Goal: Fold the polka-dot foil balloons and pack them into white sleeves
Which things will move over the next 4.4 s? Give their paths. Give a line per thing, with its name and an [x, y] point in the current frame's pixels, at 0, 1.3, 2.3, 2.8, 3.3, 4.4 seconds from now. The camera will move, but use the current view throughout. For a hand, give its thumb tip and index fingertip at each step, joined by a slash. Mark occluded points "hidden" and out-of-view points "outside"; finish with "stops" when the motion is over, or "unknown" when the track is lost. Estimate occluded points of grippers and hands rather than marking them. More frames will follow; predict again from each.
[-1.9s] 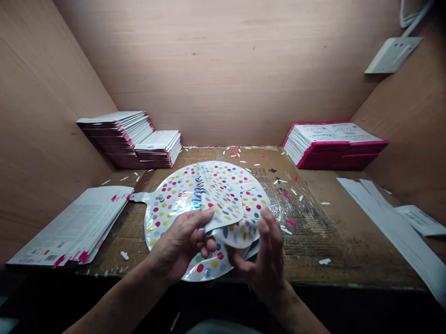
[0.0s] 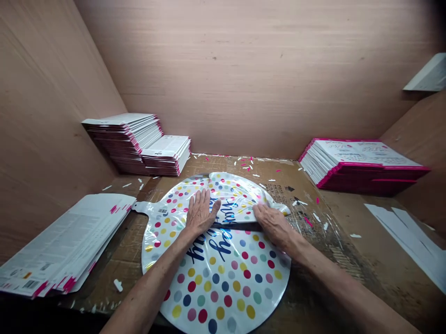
polka-dot foil balloon: [237, 200] [207, 251] [196, 235] [198, 223] [203, 252] [203, 246]
left hand: [218, 201]/[209, 190] [177, 289]/[192, 255] [167, 251]/[162, 236] [173, 241]/[176, 227] [175, 257]/[199, 250] [191, 225]/[190, 216]
right hand: [262, 217]/[255, 214] [226, 272]/[214, 261] [214, 229]/[222, 240] [185, 249]/[184, 246] [229, 271]/[213, 265] [206, 233]/[206, 225]

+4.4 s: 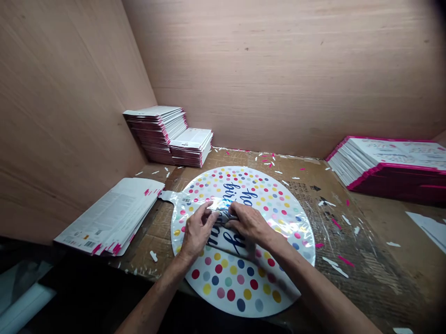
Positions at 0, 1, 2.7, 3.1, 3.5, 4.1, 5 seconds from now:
polka-dot foil balloon: [226, 232] [253, 274] [261, 254] [263, 265] [249, 246] hidden hidden
white printed sleeve: [110, 213] [113, 209] [241, 192] [236, 201] [235, 204] [264, 243] [267, 265]
left hand: [217, 212]/[214, 203] [121, 208]/[120, 214] [247, 225]/[230, 209] [215, 226]/[255, 227] [234, 228]/[260, 222] [244, 238]/[258, 254] [274, 263]/[278, 251]
right hand: [229, 221]/[228, 213] [251, 244]/[251, 254] [269, 232]/[272, 220] [282, 298]/[265, 275] [253, 263]/[243, 243] [268, 297]/[250, 272] [270, 290]/[281, 291]

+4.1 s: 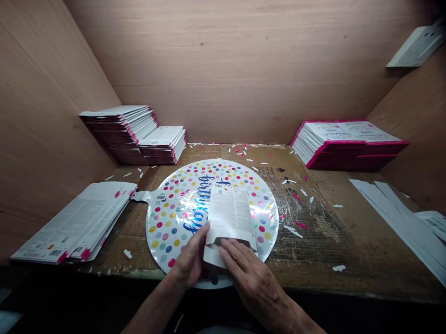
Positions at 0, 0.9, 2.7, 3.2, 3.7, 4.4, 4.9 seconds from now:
white printed sleeve: [230, 223] [238, 242] [213, 199] [149, 141] [159, 136] stops
left hand: [207, 220]/[223, 233] [241, 239]/[245, 228] [202, 217]/[201, 214] [124, 147]/[122, 153] [133, 176]/[122, 186] [146, 218]/[148, 229] [144, 192]/[145, 194]
right hand: [230, 265]/[214, 248] [237, 262]/[246, 261] [208, 224]/[210, 229] [182, 245]/[180, 243] unknown

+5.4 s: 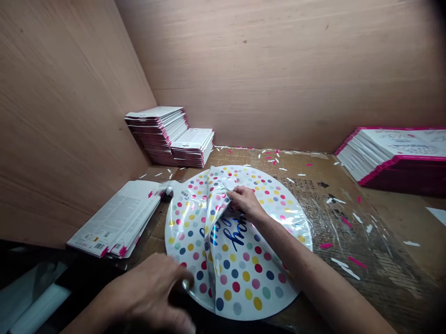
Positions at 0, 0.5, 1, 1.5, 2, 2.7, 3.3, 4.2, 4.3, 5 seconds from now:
polka-dot foil balloon: [251, 237] [255, 233] [254, 233] [257, 235] [255, 224] [250, 226] [253, 197] [255, 195] [256, 201] [252, 220]
left hand: [197, 310]/[190, 290] [268, 247]/[253, 218] [256, 255]/[235, 222] [231, 267]/[220, 277] [257, 263]/[239, 263] [228, 215]/[239, 210] [225, 196]/[221, 193] [235, 195]/[225, 185] [236, 195]/[225, 185] [236, 243]/[248, 232]

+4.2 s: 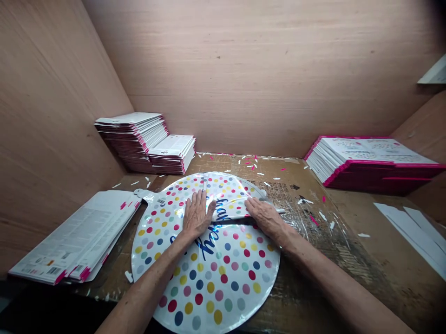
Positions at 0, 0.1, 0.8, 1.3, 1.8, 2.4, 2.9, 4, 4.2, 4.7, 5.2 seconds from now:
polka-dot foil balloon: [236, 200] [237, 207] [232, 231] [215, 226] [220, 224] [221, 232] [215, 218] [211, 262] [212, 277] [233, 276] [259, 326]
white printed sleeve: [77, 233] [77, 233] [77, 233] [77, 233] [77, 233] [77, 233] [77, 233] [77, 233] [77, 233] [83, 235] [220, 242]
left hand: [214, 203]/[204, 192] [214, 202]/[205, 193] [213, 252]/[224, 240] [189, 245]/[194, 241] [201, 230]/[202, 215] [197, 244]/[212, 237] [199, 222]/[196, 212] [205, 229]/[200, 218] [157, 233]/[152, 227] [79, 236]/[84, 237] [189, 234]/[204, 235]
right hand: [254, 210]/[246, 208] [266, 216]/[258, 216] [231, 298]/[224, 253] [233, 231]/[233, 236] [213, 233]/[212, 224] [243, 240]/[234, 240] unknown

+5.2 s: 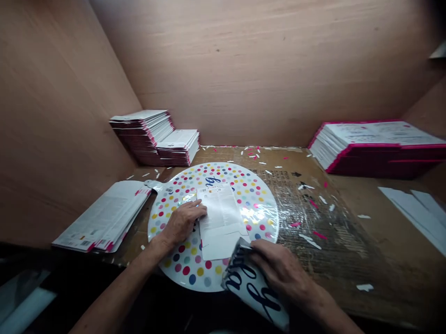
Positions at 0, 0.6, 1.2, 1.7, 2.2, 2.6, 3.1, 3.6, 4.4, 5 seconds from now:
polka-dot foil balloon: [254, 286] [243, 255] [240, 235] [237, 229] [237, 237] hidden hidden hidden hidden hidden
white printed sleeve: [222, 221] [226, 208] [223, 194] [225, 193] [232, 203] [237, 211] [238, 229] [255, 244] [262, 246] [258, 239]
left hand: [195, 215]/[208, 216] [223, 227]/[222, 232] [223, 219]/[225, 215] [225, 213]/[217, 208] unknown
right hand: [254, 255]/[254, 264] [244, 233]/[242, 225] [247, 212]/[249, 218] [242, 253]/[241, 228] [241, 254]/[231, 237] unknown

